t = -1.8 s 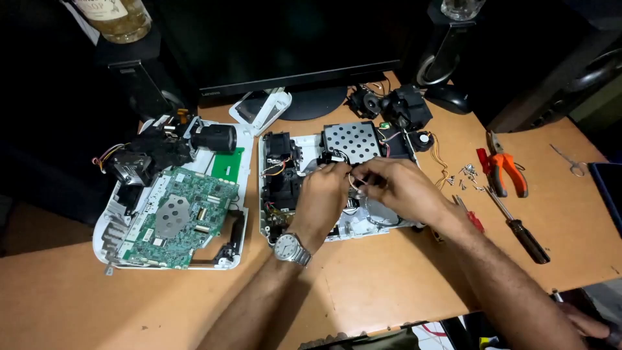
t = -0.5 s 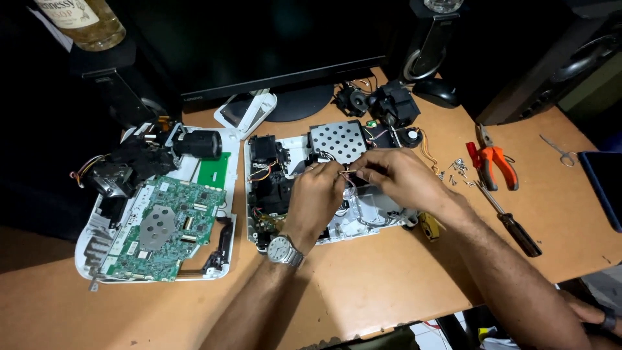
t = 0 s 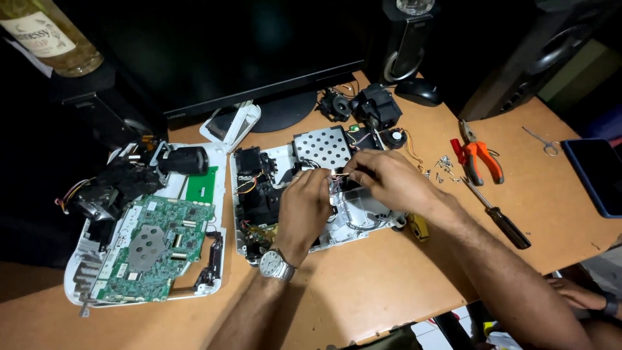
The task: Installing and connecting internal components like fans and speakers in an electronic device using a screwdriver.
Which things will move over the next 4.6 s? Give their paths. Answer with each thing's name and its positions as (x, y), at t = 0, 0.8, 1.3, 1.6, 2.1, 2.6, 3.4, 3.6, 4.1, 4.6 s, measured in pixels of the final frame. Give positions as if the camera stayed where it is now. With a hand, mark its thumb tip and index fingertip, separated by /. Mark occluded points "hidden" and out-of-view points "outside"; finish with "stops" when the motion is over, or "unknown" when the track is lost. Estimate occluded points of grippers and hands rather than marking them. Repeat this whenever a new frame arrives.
black projector lens and optical assembly: (131, 182) (131, 182) (131, 182) (131, 182) (131, 182) (131, 182) (131, 182) (131, 182) (141, 176) (158, 172)
red and white wire bundle: (338, 176) (342, 177) (348, 170) (352, 169) (360, 162) (359, 158) hidden hidden hidden hidden
left hand: (322, 181)/(331, 176) (329, 183)/(331, 182) (334, 181)/(335, 180) (337, 179)/(340, 176) (340, 175)/(349, 169) (349, 184)/(350, 177) (265, 225)/(280, 186) (220, 217)/(232, 190) (135, 189)/(148, 128) (186, 180)/(202, 151)
right hand: (351, 176)/(350, 178) (349, 182)/(345, 181) (357, 158)/(358, 164) (358, 159)/(360, 157) (368, 154)/(369, 154) (382, 165)/(381, 163) (345, 172)/(345, 167) (337, 158)/(354, 171) (329, 190)/(337, 195) (347, 176)/(356, 183)

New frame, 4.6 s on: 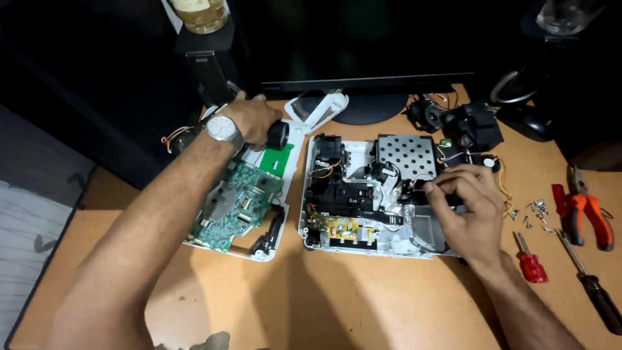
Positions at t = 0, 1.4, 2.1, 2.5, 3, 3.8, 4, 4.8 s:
black projector lens and optical assembly: (238, 131) (277, 125) (373, 173) (436, 127) (503, 103) (511, 98) (509, 91) (411, 149)
open white projector chassis: (389, 196) (389, 196) (389, 196) (389, 196) (389, 196) (383, 190) (383, 186) (371, 184)
left hand: (261, 145)/(280, 123) (301, 113)/(299, 77) (385, 142)/(354, 104) (309, 157)/(304, 131) (313, 174)/(292, 158) (306, 164)/(301, 154) (301, 159)/(298, 149) (334, 195)/(307, 147)
right hand: (427, 185)/(434, 194) (430, 192)/(434, 205) (382, 235)/(381, 199) (445, 191)/(444, 174) (496, 177)/(503, 167) (505, 161)/(511, 159) (503, 155)/(508, 149) (422, 219)/(427, 186)

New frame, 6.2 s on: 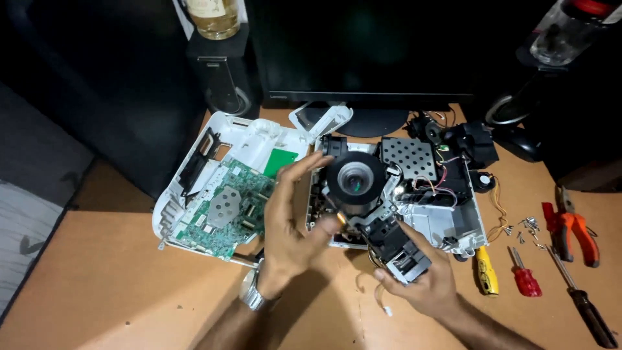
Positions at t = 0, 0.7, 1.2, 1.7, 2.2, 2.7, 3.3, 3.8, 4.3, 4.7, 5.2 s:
black projector lens and optical assembly: (371, 212) (374, 205) (382, 238) (372, 236) (374, 245) (378, 248) (369, 248) (368, 244) (375, 245) (373, 241) (391, 243)
left hand: (336, 222)/(316, 156) (407, 205)/(394, 155) (404, 248)/(418, 197) (393, 247)/(405, 196) (392, 259)/(401, 213) (400, 268)/(415, 216) (385, 256)/(400, 212) (391, 247)/(398, 199) (413, 259)/(407, 203) (418, 253)/(405, 200) (440, 250)/(419, 205)
right hand: (377, 273)/(397, 220) (370, 286)/(388, 222) (403, 263)/(407, 205) (425, 230)/(394, 207) (420, 223)/(383, 222) (420, 217)/(385, 229) (411, 231)/(400, 242) (411, 234)/(384, 230) (395, 280)/(383, 228) (379, 288)/(379, 220) (375, 283)/(381, 212)

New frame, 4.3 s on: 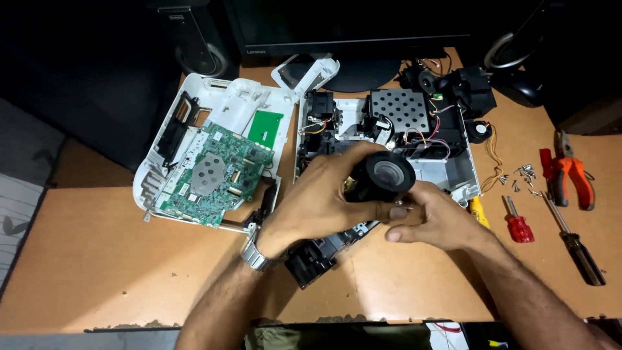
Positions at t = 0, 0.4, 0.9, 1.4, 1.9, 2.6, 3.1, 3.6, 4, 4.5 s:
black projector lens and optical assembly: (362, 204) (359, 200) (377, 201) (380, 198) (401, 193) (381, 199) (345, 165) (353, 174) (369, 191) (372, 184)
left hand: (398, 214)/(392, 156) (403, 208)/(390, 153) (426, 203)/(405, 158) (334, 155)/(354, 120) (282, 189)/(313, 179) (325, 191)/(373, 195) (302, 158)/(331, 166) (311, 167)/(334, 169) (324, 179)/(356, 192) (328, 184)/(344, 170)
right hand: (385, 238)/(372, 186) (368, 247)/(367, 179) (361, 241)/(367, 170) (372, 226)/(384, 162) (405, 215)/(429, 133) (400, 234)/(401, 133) (420, 180)/(444, 106) (414, 185)/(449, 119) (416, 213)/(452, 150) (438, 196)/(456, 130)

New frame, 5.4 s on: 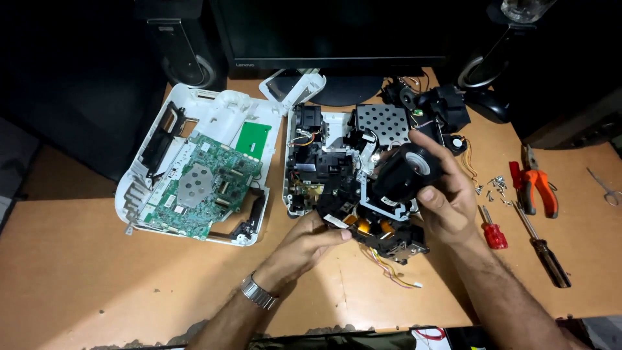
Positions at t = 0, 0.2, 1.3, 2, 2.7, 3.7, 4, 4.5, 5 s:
black projector lens and optical assembly: (381, 202) (383, 210) (366, 216) (364, 216) (366, 215) (355, 211) stops
yellow-handled screwdriver: hidden hidden hidden (457, 220) (567, 195) (490, 174) (482, 179) (469, 204) (467, 197)
left hand: (352, 235)/(355, 222) (344, 241)/(340, 188) (357, 244)/(346, 194) (356, 237)/(343, 196) (357, 239)/(344, 197) (349, 234)/(335, 196) (351, 231)/(335, 196) (349, 232)/(334, 196) (346, 232)/(331, 192)
right hand: (423, 192)/(417, 133) (412, 199)/(401, 141) (409, 213)/(378, 158) (446, 230)/(461, 225) outside/(619, 170) (493, 128)/(498, 110) (480, 137)/(486, 130) (446, 184)/(457, 197) (443, 179)/(452, 191)

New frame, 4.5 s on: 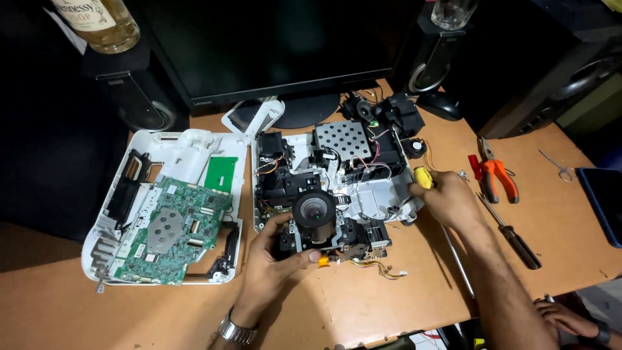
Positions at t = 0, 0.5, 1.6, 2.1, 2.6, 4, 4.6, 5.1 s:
black projector lens and optical assembly: (319, 229) (321, 228) (320, 218) (329, 221) (328, 221) (330, 221) (325, 217) (325, 225)
yellow-handled screwdriver: (434, 204) (431, 197) (447, 173) (391, 149) (381, 159) (367, 169) (370, 167) (379, 174)
right hand: (411, 188)/(423, 198) (408, 183)/(418, 193) (449, 127)/(449, 133) (444, 97)/(430, 61) (428, 109)/(416, 77) (401, 119)/(383, 106) (416, 121)/(379, 138) (405, 137)/(384, 128)

